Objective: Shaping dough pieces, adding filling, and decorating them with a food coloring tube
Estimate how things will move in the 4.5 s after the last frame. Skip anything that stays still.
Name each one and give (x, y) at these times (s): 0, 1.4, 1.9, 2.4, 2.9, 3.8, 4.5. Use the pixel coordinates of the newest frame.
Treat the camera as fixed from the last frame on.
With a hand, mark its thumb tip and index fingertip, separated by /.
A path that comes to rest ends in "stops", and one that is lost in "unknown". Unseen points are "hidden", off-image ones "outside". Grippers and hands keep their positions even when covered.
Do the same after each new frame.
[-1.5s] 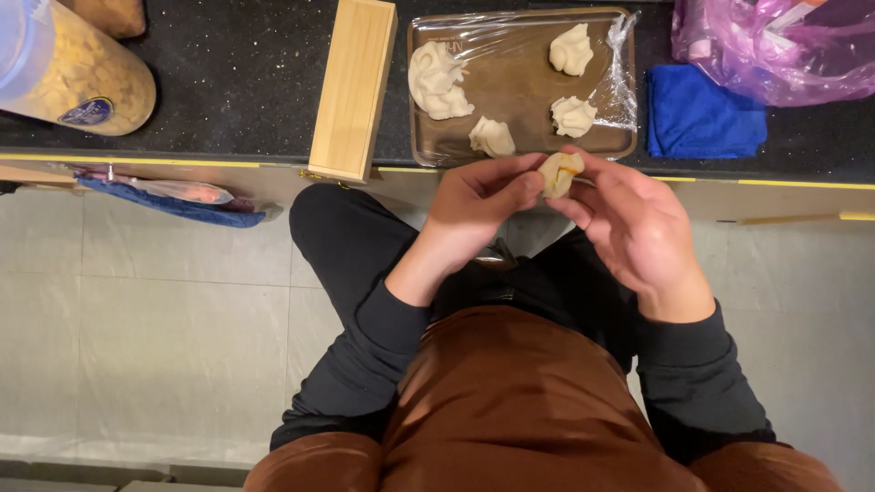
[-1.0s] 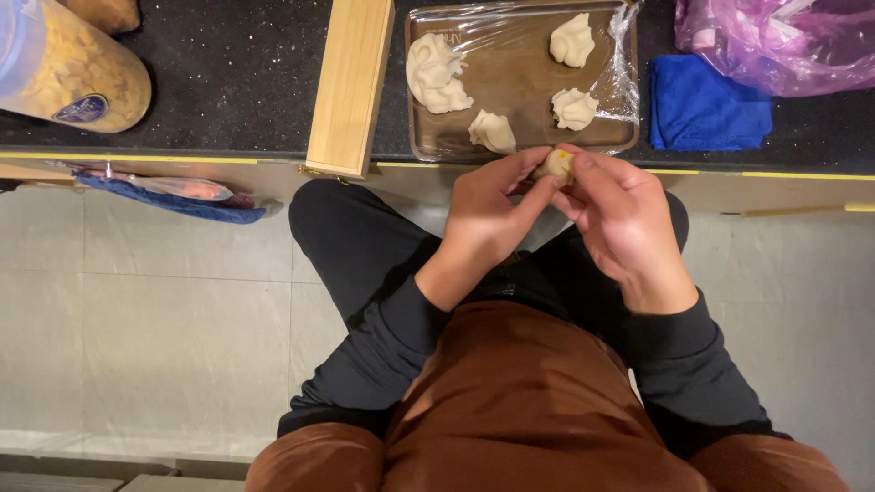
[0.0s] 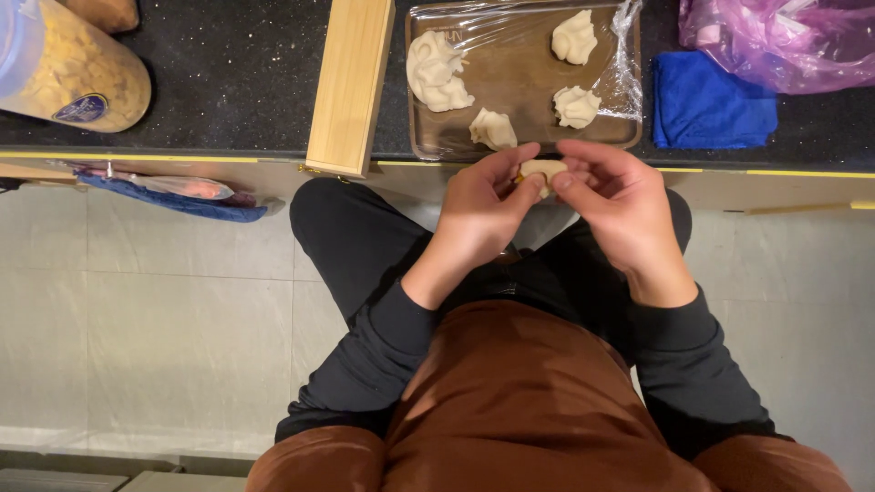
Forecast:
small dough piece with yellow coloring: (543, 174) (551, 171) (538, 177) (537, 175) (532, 172) (549, 155) (525, 165)
left hand: (539, 176)/(533, 147) (556, 199)/(530, 151) (542, 181)/(540, 164) (518, 168)/(533, 161) (527, 164)/(520, 145) (541, 173)/(537, 136) (523, 155)/(525, 139)
right hand: (551, 178)/(564, 148) (574, 166)/(577, 138) (557, 173)/(559, 168) (555, 171)/(551, 147) (553, 180)/(556, 146) (543, 172)/(569, 132) (530, 184)/(544, 152)

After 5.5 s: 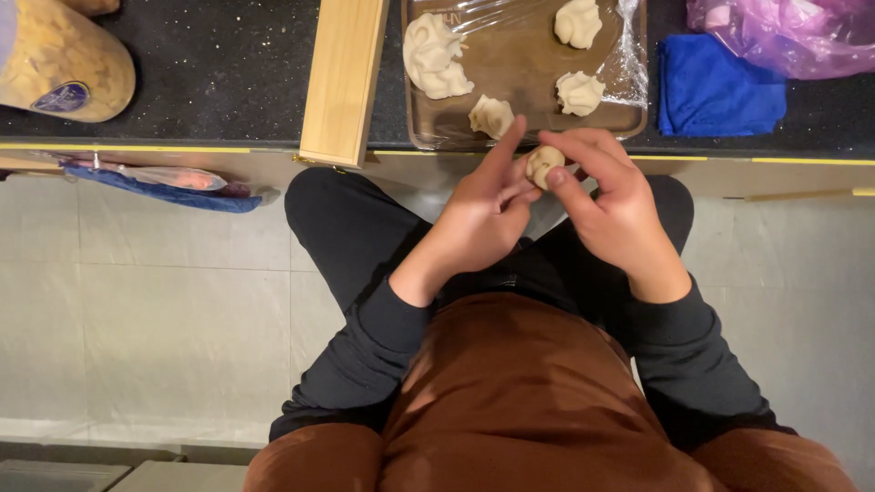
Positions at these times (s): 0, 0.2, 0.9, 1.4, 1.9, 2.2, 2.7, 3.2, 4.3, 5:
small dough piece with yellow coloring: (545, 165) (549, 158) (550, 154) (546, 158) (538, 148) (536, 163) (558, 141) (530, 156) (537, 144) (526, 138)
left hand: (528, 201)/(520, 121) (540, 188)/(517, 134) (525, 193)/(535, 126) (533, 163)/(544, 137) (534, 147)/(524, 126) (532, 154)/(533, 138) (554, 170)/(530, 131) (515, 162)/(523, 132) (537, 151)/(527, 142) (511, 136)/(515, 123)
right hand: (546, 169)/(545, 135) (553, 152)/(554, 150) (543, 159)/(551, 138) (565, 151)/(547, 140) (552, 166)/(548, 132) (540, 184)/(557, 131) (565, 135)/(565, 129) (536, 167)/(542, 140) (545, 146)/(542, 135) (537, 153)/(547, 126)

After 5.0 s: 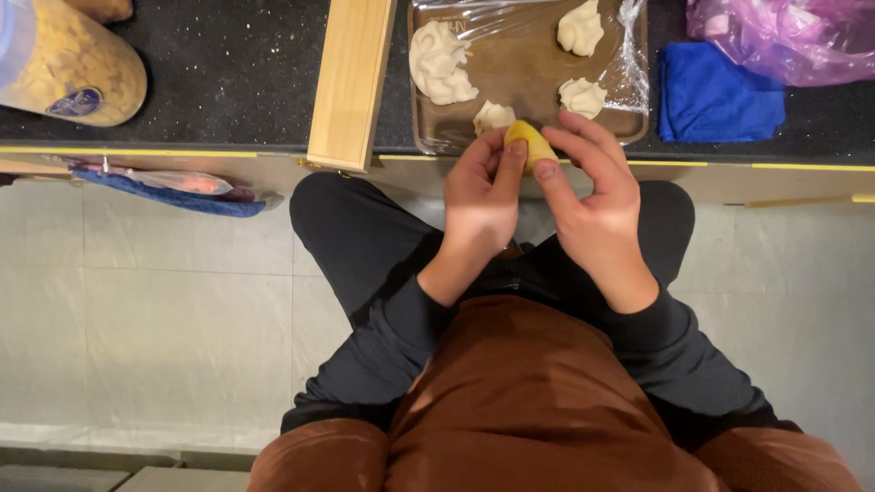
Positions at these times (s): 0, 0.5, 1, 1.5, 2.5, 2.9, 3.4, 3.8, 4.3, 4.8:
small dough piece with yellow coloring: (529, 142) (532, 159) (549, 147) (554, 155) (544, 165) (567, 146) (510, 143) (563, 150) (547, 154) (537, 165)
left hand: (514, 140)/(519, 128) (527, 164)/(525, 143) (542, 182)/(542, 134) (553, 173)/(544, 137) (538, 181)/(547, 133) (544, 160)/(546, 139) (511, 147)/(501, 118) (546, 181)/(540, 138) (526, 188)/(546, 129) (523, 161)/(529, 135)
right hand: (540, 157)/(550, 131) (542, 179)/(553, 138) (561, 151)/(544, 138) (566, 152)/(561, 141) (526, 188)/(551, 128) (561, 147)/(561, 146) (569, 161)/(553, 139) (569, 152)/(577, 138) (547, 164)/(562, 127) (562, 155)/(550, 149)

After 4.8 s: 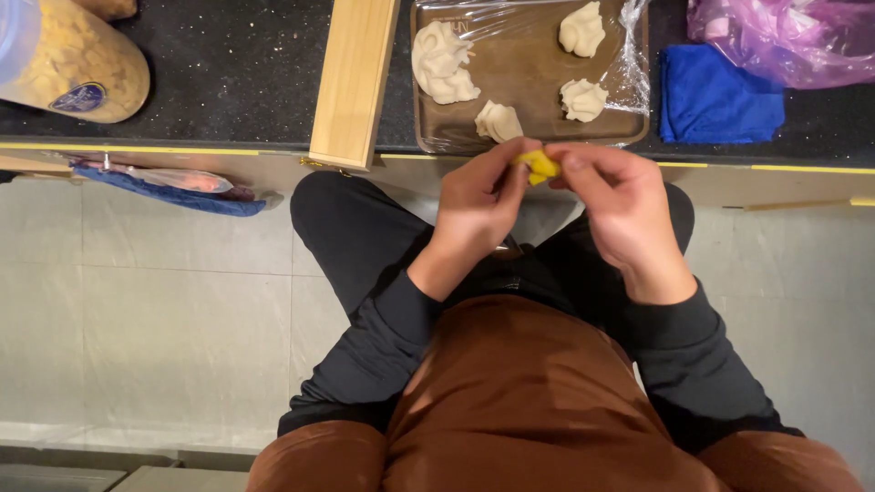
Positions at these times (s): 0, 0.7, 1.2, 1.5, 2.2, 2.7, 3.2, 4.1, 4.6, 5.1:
small dough piece with yellow coloring: (539, 165) (538, 156) (537, 157) (544, 158) (543, 161) (515, 145) (543, 152) (530, 162) (552, 160) (519, 159)
left hand: (525, 161)/(531, 136) (529, 158)/(535, 120) (522, 136)/(523, 119) (525, 150)/(536, 132) (541, 182)/(534, 142) (508, 143)/(504, 117) (537, 154)/(524, 136) (528, 158)/(524, 133) (529, 170)/(535, 138) (526, 155)/(517, 126)
right hand: (564, 155)/(552, 149) (541, 170)/(560, 129) (569, 169)/(550, 144) (553, 170)/(571, 137) (561, 151)/(560, 140) (534, 166)/(547, 134) (565, 161)/(554, 138) (562, 181)/(548, 144) (554, 148)/(557, 138) (575, 165)/(571, 127)

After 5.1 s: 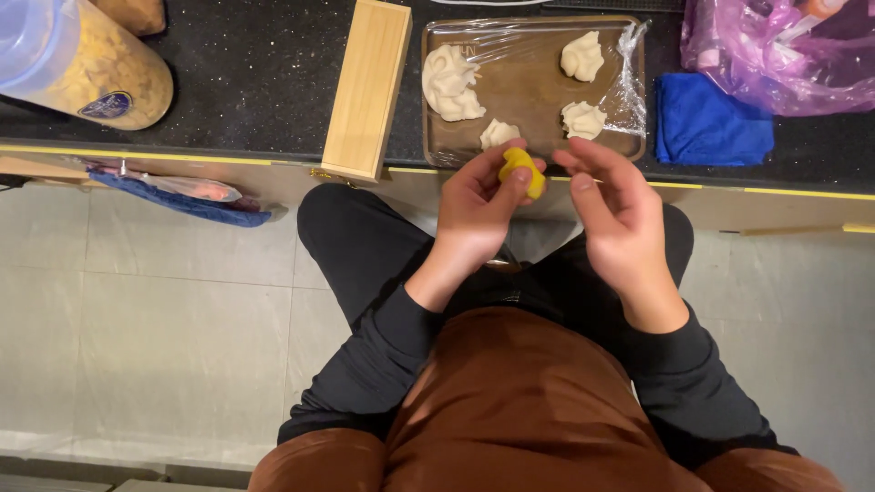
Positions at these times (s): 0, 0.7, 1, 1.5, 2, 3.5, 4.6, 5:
small dough piece with yellow coloring: (522, 172) (543, 177) (560, 172) (562, 172) (535, 182) (536, 167) (531, 170) (554, 170)
left hand: (529, 168)/(521, 141) (543, 184)/(538, 161) (548, 190)/(544, 152) (555, 185)/(544, 158) (529, 183)/(529, 162) (528, 176)/(533, 146) (527, 176)/(531, 152) (540, 207)/(550, 152)
right hand: (576, 178)/(572, 143) (547, 185)/(550, 172) (552, 183)/(576, 153) (567, 177)/(570, 154) (551, 187)/(544, 166) (535, 180)/(544, 151) (559, 178)/(554, 153) (542, 173)/(553, 146)

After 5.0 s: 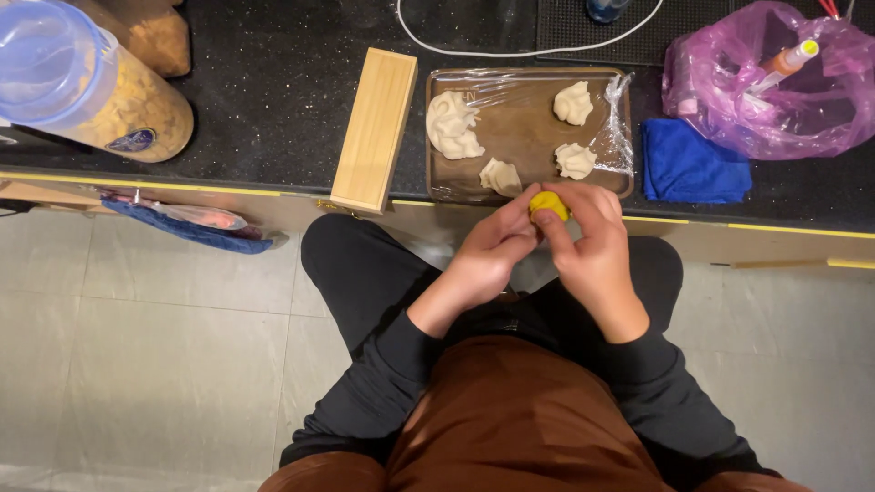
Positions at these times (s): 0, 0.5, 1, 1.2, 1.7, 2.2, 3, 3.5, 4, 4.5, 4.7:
small dough piece with yellow coloring: (548, 206) (533, 207) (548, 207) (539, 207) (529, 199) (537, 187) (541, 202) (550, 203) (536, 208) (541, 210) (534, 207)
left hand: (535, 240)/(544, 189) (524, 208)/(525, 185) (543, 233)/(523, 175) (536, 214)/(531, 189) (518, 203)/(523, 171) (532, 190)/(531, 167) (535, 211)/(530, 183) (542, 225)/(536, 186) (527, 208)/(531, 182) (538, 213)/(538, 185) (529, 219)/(531, 189)
right hand: (537, 209)/(547, 185) (560, 206)/(538, 197) (545, 212)/(549, 193) (546, 215)/(540, 194) (542, 212)/(545, 175) (559, 203)/(543, 170) (555, 211)/(541, 180) (548, 199)/(553, 187) (544, 220)/(565, 181) (557, 213)/(551, 187) (536, 216)/(543, 194)

